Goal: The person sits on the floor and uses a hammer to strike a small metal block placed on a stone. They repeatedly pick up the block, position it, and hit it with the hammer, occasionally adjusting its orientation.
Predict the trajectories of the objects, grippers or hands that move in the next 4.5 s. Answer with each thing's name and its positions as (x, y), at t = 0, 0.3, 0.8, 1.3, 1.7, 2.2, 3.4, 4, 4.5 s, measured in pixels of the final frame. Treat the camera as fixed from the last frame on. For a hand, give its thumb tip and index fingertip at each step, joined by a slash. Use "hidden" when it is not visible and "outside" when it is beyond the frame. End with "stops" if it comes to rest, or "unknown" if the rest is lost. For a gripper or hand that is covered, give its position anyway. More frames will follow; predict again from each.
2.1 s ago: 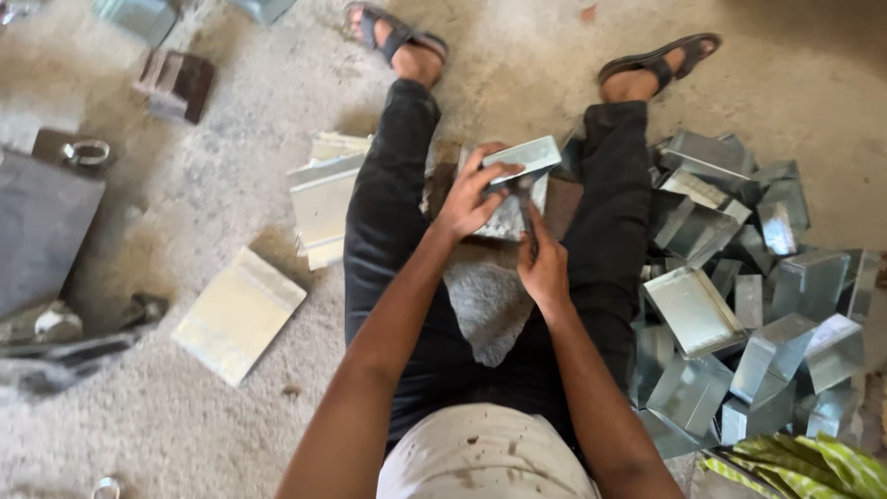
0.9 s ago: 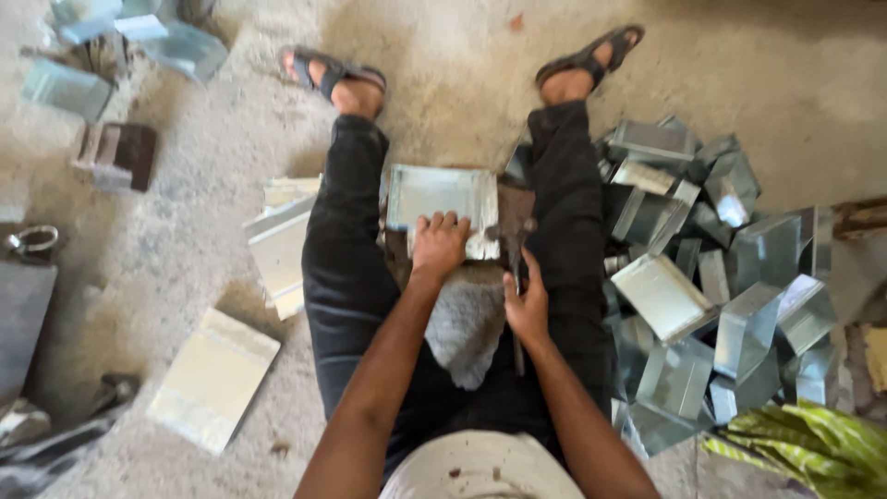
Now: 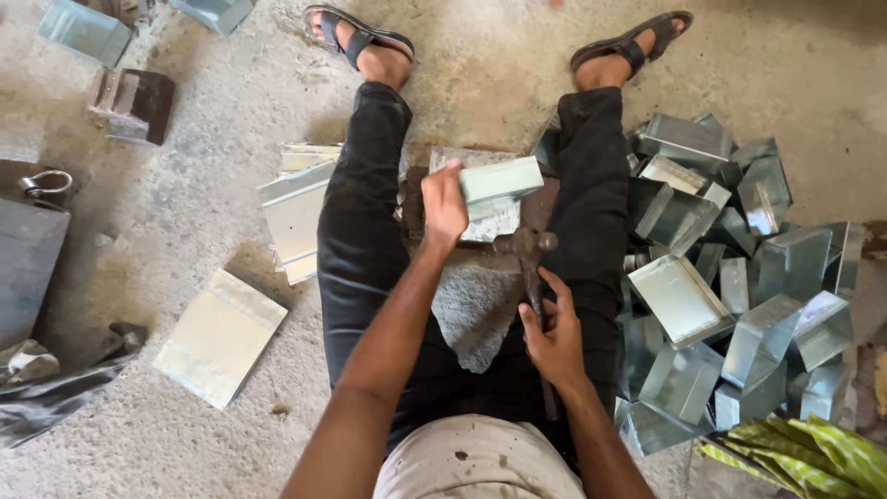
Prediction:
ball-peen hammer: (534, 284) (597, 293) (505, 255) (553, 248) (530, 254) (520, 247) (544, 253) (530, 243) (539, 256)
folded sheet-metal box: (499, 184) (494, 195) (492, 196) (421, 196) (435, 206) (438, 209) outside stops
folded sheet-metal box: (679, 298) (679, 298) (679, 298) (679, 298) (679, 298) (679, 298) (691, 287) (440, 201) (463, 225)
left hand: (453, 160)/(460, 190) (453, 189)/(466, 196) (457, 190)/(469, 189) (480, 192)/(474, 194) (478, 197)/(468, 183) (414, 211)/(394, 198) (462, 254)/(468, 243) (438, 225)/(415, 214) (449, 187)/(457, 161)
right hand: (520, 307)/(541, 270) (560, 332)/(610, 312) (491, 284)/(504, 252) (534, 275)/(561, 238) (520, 264)/(535, 240) (511, 259)/(521, 238) (663, 300)/(670, 293) (512, 253)/(518, 227) (531, 278)/(534, 254)

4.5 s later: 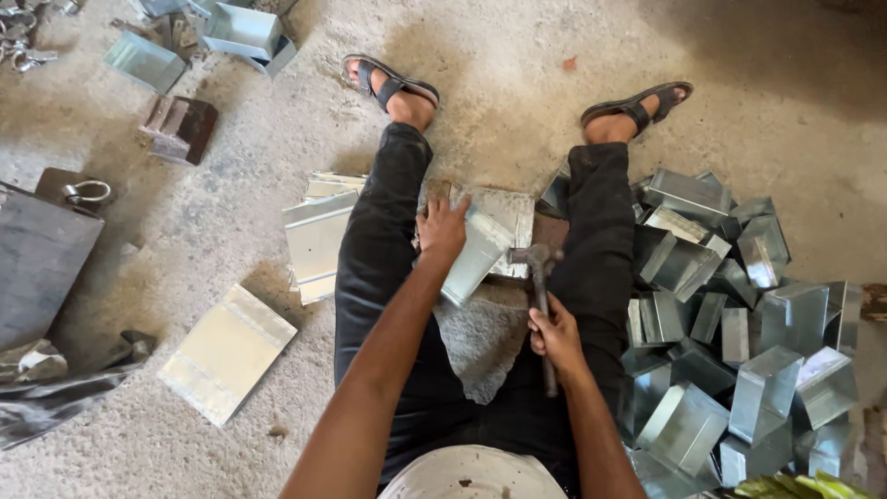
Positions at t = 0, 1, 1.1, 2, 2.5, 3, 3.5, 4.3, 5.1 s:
ball-peen hammer: (541, 291) (518, 248) (523, 239) (617, 236) (576, 224) (533, 270) (527, 259) (475, 214) (548, 290)
folded sheet-metal box: (468, 254) (449, 257) (455, 251) (448, 226) (450, 229) (453, 233) (479, 208) (476, 205) (478, 219)
left hand: (458, 219)/(467, 195) (463, 225)/(476, 206) (463, 223)/(476, 203) (485, 219)/(484, 216) (486, 218)/(484, 217) (484, 217)/(487, 210) (459, 222)/(453, 195) (460, 221)/(456, 201) (450, 216)/(455, 185)
right hand: (532, 310)/(536, 288) (519, 268)/(522, 238) (525, 271)/(529, 240) (593, 287)/(626, 252) (563, 266)/(579, 233) (525, 295)/(542, 262) (517, 323)/(533, 274) (470, 268)/(473, 232) (530, 313)/(556, 287)

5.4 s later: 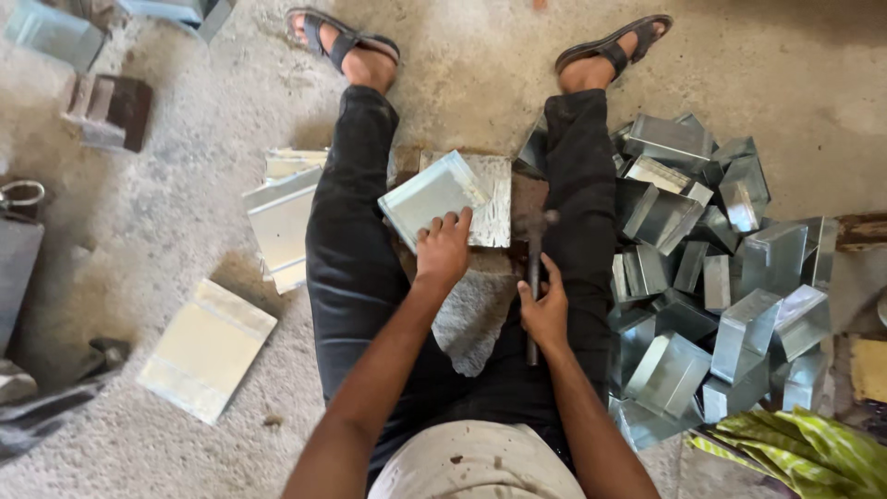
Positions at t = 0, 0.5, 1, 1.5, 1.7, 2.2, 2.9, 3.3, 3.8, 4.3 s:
ball-peen hammer: (535, 256) (561, 255) (539, 269) (635, 275) (689, 301) (546, 254) (542, 268) (514, 265) (517, 243) (517, 258)
folded sheet-metal box: (434, 201) (464, 240) (458, 241) (498, 206) (501, 210) (487, 212) (429, 208) (444, 233) (445, 233) (433, 201)
left hand: (460, 236)/(466, 212) (482, 206)/(464, 214) (492, 220)/(469, 234) (451, 211)/(457, 227) (455, 219)/(453, 217) (446, 212)/(456, 226) (467, 219)/(461, 219) (483, 234)/(468, 175) (482, 243)/(472, 185) (460, 214)/(493, 189)
right hand: (521, 285)/(543, 257) (543, 303)/(576, 269) (533, 310)/(552, 276) (598, 332)/(643, 303) (587, 330)/(631, 317) (540, 325)/(566, 286) (540, 312)/(555, 277) (513, 298)/(524, 264) (512, 275)/(527, 244) (513, 285)/(527, 256)

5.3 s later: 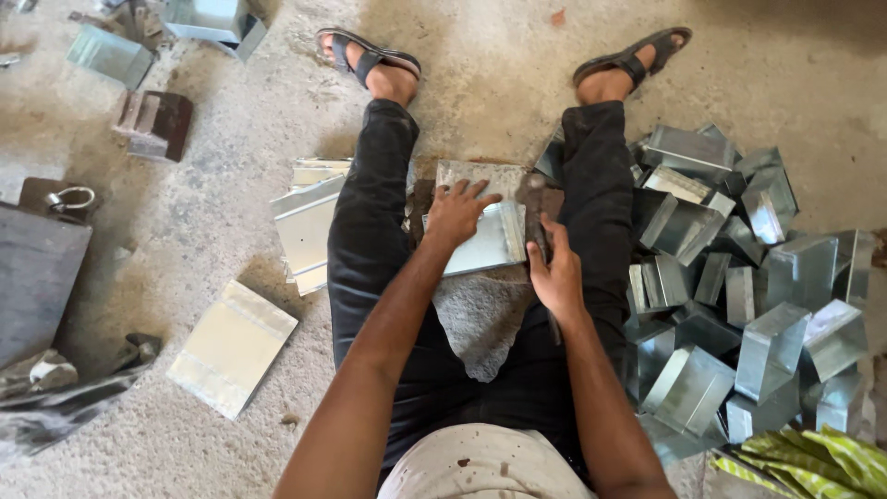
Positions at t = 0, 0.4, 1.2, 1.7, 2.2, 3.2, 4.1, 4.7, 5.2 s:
ball-peen hammer: (541, 233) (545, 259) (565, 229) (554, 223) (548, 249) (491, 208) (535, 258) (545, 280) (612, 275)
folded sheet-metal box: (480, 237) (468, 212) (470, 220) (476, 218) (512, 199) (508, 197) (477, 220) (499, 181) (503, 207)
left hand: (477, 213)/(500, 197) (490, 208)/(494, 194) (497, 204)/(494, 204) (502, 202)/(500, 200) (479, 218)/(476, 191) (477, 214)/(472, 194) (459, 214)/(447, 175) (496, 197)/(494, 193) (454, 193)/(467, 212)
right hand: (530, 239)/(545, 214) (536, 264)/(551, 239) (555, 250)/(572, 220) (553, 241)/(571, 208) (549, 293)/(571, 243) (490, 246)/(497, 206) (532, 282)/(543, 251) (539, 297)/(552, 269) (586, 327)/(638, 279)

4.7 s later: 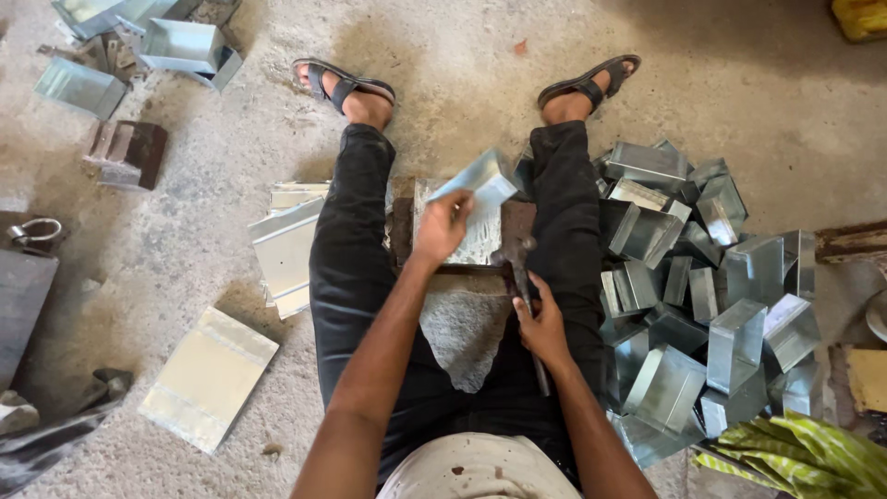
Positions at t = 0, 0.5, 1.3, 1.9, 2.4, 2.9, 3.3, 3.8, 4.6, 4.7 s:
ball-peen hammer: (521, 284) (553, 263) (488, 250) (503, 272) (496, 277) (502, 271) (520, 282) stops
folded sheet-metal box: (474, 191) (491, 215) (487, 201) (443, 220) (422, 240) (286, 172) (128, 92) stops
folded sheet-metal box: (665, 387) (665, 387) (665, 387) (665, 387) (665, 387) (665, 387) (665, 387) (665, 387) (647, 316) (620, 290)
left hand: (471, 205)/(470, 203) (432, 204)/(444, 223) (425, 207)/(432, 214) (442, 215)/(432, 193) (391, 248)/(366, 237) (383, 221)/(384, 205) (396, 246)/(401, 239) (408, 261)/(413, 257) (417, 256)/(423, 252) (413, 253)/(418, 249)
right hand: (516, 300)/(527, 274) (558, 314)/(602, 265) (505, 284)/(518, 247) (500, 296)/(513, 267) (494, 293)/(499, 269) (498, 292)/(500, 273) (647, 280)/(678, 269) (595, 256)/(620, 236) (643, 321)/(653, 313) (621, 299)/(629, 287)

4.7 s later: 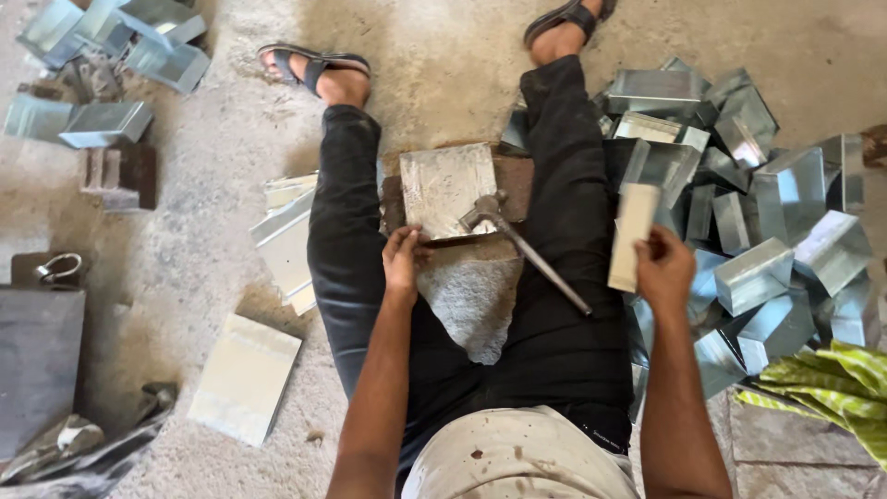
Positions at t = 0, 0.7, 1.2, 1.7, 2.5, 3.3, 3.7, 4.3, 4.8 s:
ball-peen hammer: (521, 247) (501, 229) (528, 254) (536, 209) (524, 222) (506, 188) (512, 244) (421, 191) (427, 204)
folded sheet-metal box: (635, 237) (407, 170) (426, 201) (437, 225) (427, 208) (422, 202) (449, 172) stops
left hand: (414, 234)/(419, 229) (449, 199)/(425, 172) (435, 191)/(428, 177) (446, 201)/(473, 177) (452, 185)/(452, 177) (453, 182)/(451, 183) (434, 191)/(425, 170) (447, 195)/(427, 173) (447, 198)/(430, 180)
right hand: (639, 243)/(646, 229) (514, 267)/(523, 227) (523, 287)/(522, 272) (533, 231)/(546, 193) (515, 240)/(528, 202) (507, 207)/(507, 166) (509, 269)/(517, 226) (431, 220)/(424, 175) (434, 229)/(421, 185)

